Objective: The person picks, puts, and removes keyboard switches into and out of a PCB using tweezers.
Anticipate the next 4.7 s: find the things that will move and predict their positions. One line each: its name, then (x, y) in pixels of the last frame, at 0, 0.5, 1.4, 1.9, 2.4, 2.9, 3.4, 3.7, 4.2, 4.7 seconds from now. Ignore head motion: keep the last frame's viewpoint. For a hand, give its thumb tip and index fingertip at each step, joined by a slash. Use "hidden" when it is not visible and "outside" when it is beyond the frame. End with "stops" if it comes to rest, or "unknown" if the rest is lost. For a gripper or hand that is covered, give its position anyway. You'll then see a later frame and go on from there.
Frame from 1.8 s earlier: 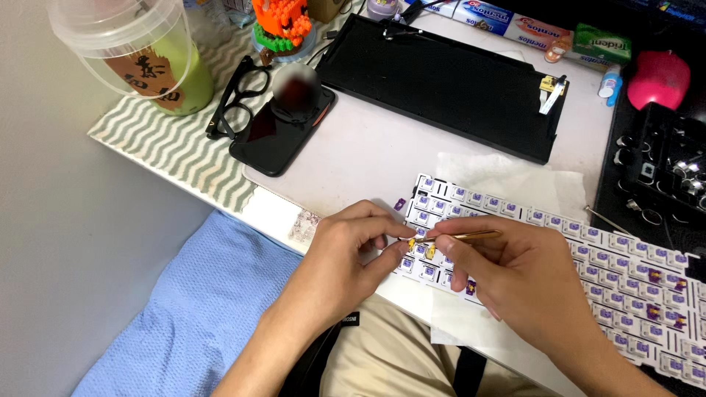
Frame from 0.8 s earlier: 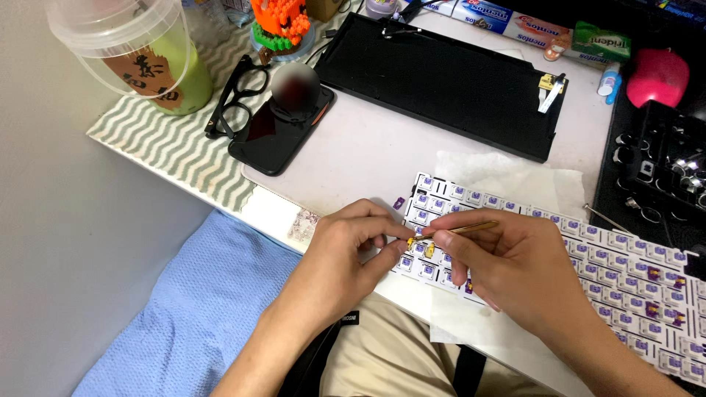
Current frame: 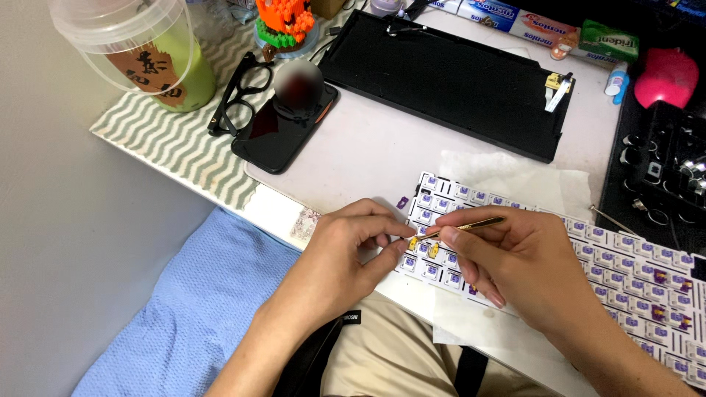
gold metal tweezers: (460, 228) (460, 226) (462, 226) (459, 228) (460, 229) (485, 233) (490, 252) (484, 251) (484, 252) (488, 245)
right hand: (443, 233)/(432, 235) (444, 229)/(430, 235) (447, 230)/(434, 231) (442, 234)/(431, 237) (443, 233)/(429, 237) (466, 240)/(451, 229) (468, 258)/(462, 249) (463, 259)/(458, 250) (464, 260)/(457, 247) (470, 251)/(464, 244)

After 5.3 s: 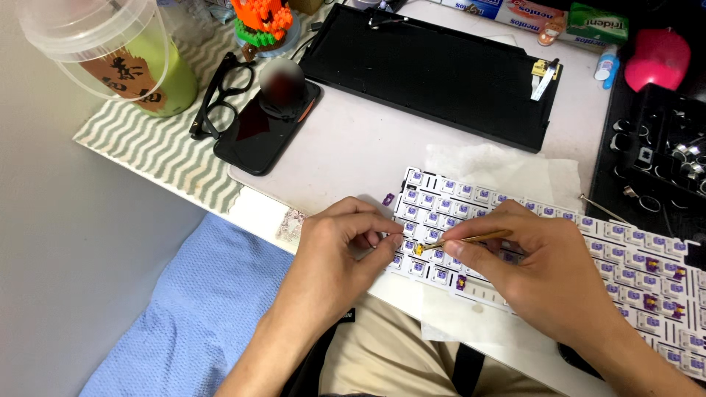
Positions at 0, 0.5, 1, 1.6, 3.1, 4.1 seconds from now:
gold metal tweezers: (469, 240) (467, 242) (471, 248) (533, 229) (536, 175) (536, 175)
purple stabilizer housing: hidden hidden hidden (362, 207) (446, 249) (435, 256)
left hand: (401, 238)/(407, 235) (401, 237)/(408, 234) (395, 241)/(405, 238) (371, 222)/(383, 180) (439, 264)/(426, 179) (429, 269)/(413, 202)
right hand: (448, 248)/(444, 238) (449, 249)/(442, 235) (447, 257)/(441, 241) (507, 241)/(500, 223) (449, 268)/(454, 238) (440, 276)/(446, 254)

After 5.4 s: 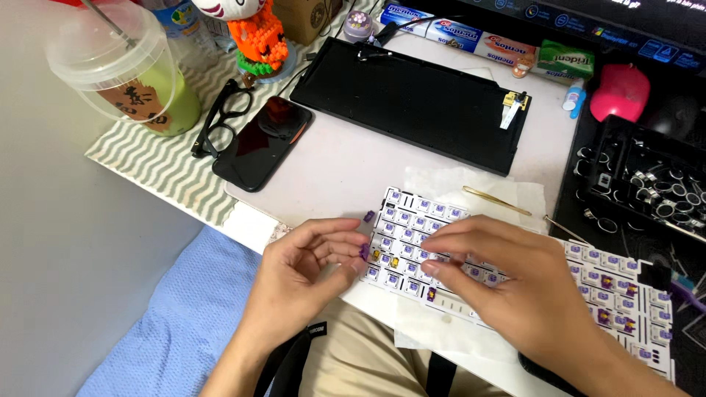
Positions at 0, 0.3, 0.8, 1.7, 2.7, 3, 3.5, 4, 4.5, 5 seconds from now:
gold metal tweezers: (496, 200) (496, 200) (496, 200) (496, 200) (431, 247) (411, 261) (402, 258) (397, 255) (413, 232) (425, 266)
purple stabilizer housing: (365, 253) (373, 259) (373, 258) (365, 259) (364, 255) (364, 254) (365, 253) (363, 252) (346, 242) hidden
left hand: (363, 270)/(360, 225) (374, 270)/(372, 230) (372, 270)/(369, 224) (366, 268)/(371, 253) (365, 267)/(366, 245) (366, 268)/(367, 229) (366, 267)/(367, 240) (365, 266)/(366, 239) (349, 248)/(363, 235) (359, 259)/(374, 248)
right hand: (425, 269)/(423, 253) (414, 277)/(414, 263) (404, 266)/(396, 257) (463, 240)/(452, 225) (463, 250)/(456, 239) (416, 269)/(412, 265) (406, 267)/(406, 264) (409, 267)/(406, 263) (446, 258)/(428, 235) (433, 283)/(425, 270)

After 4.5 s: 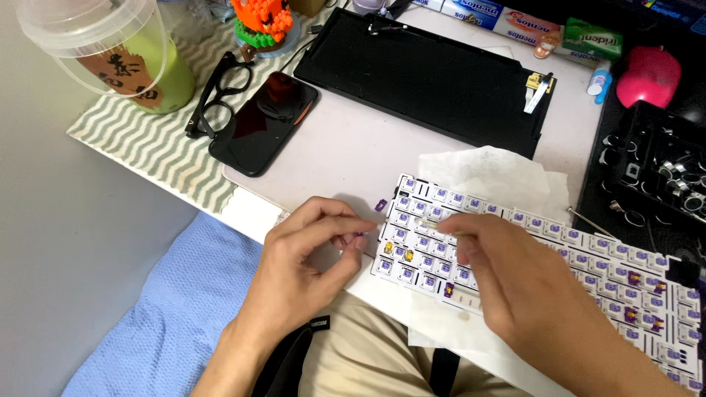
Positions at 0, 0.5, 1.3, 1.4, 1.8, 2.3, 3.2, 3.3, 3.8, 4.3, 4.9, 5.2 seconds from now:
gold metal tweezers: (435, 225) (449, 263) (435, 257) (436, 257) (439, 257) (445, 254) (442, 249) (442, 251) (439, 254) (436, 250) (433, 248) (439, 248)
left hand: (363, 242)/(378, 228) (372, 254)/(388, 242) (379, 244)/(380, 235) (387, 252)/(387, 237) (395, 255)/(389, 250) (393, 250)/(390, 248) (396, 242)/(390, 246) (395, 243)/(392, 243) (395, 243)/(392, 242) (396, 241)/(393, 241) (372, 249)/(386, 228) (350, 246)/(382, 226)
right hand: (467, 253)/(446, 228) (451, 280)/(444, 265) (444, 272)/(435, 262) (444, 270)/(435, 261) (445, 270)/(437, 261) (443, 272)/(436, 264) (445, 265)/(440, 259) (448, 266)/(443, 262) (441, 272)/(437, 258) (442, 266)/(437, 258) (442, 259)/(437, 261) (441, 257)/(438, 257)

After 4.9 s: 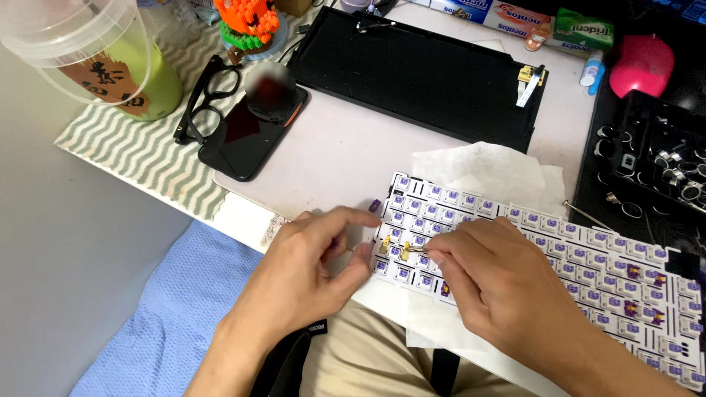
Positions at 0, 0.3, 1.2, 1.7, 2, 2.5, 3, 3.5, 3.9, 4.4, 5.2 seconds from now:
gold metal tweezers: (422, 250) (424, 250) (431, 251) (424, 256) (424, 256) (423, 252) (440, 252) (416, 268) (408, 265) (394, 261) (408, 258)
purple stabilizer housing: hidden hidden (362, 239) (377, 241) (378, 239) (377, 235) stops
left hand: (366, 252)/(379, 229) (342, 249)/(375, 228) (374, 252)/(368, 242) (388, 252)/(384, 241) (389, 248)/(385, 240) (389, 246)/(385, 233) (388, 242)/(382, 232) (386, 242)/(382, 233) (387, 240)/(382, 230) (386, 240)/(382, 228) (388, 238)/(389, 230)
right hand: (437, 258)/(432, 261) (436, 257)/(433, 257) (445, 261)/(441, 258) (432, 266)/(431, 258) (436, 268)/(434, 258) (434, 265)/(431, 256) (446, 268)/(444, 252) (422, 264)/(405, 248) (414, 262)/(404, 254) (419, 258)/(390, 249) (415, 259)/(411, 247)

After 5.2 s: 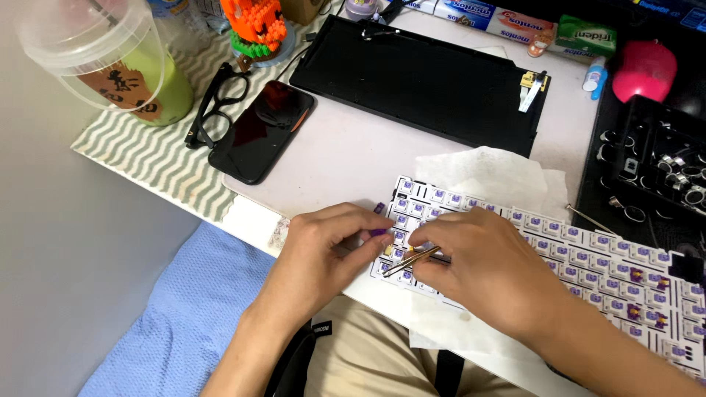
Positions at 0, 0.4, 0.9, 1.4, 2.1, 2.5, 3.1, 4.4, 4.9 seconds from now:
left hand: (391, 240)/(392, 232) (393, 241)/(396, 225) (389, 242)/(392, 197) (381, 237)/(389, 207) (384, 240)/(388, 197) (375, 243)/(379, 181) (383, 246)/(383, 176) stops

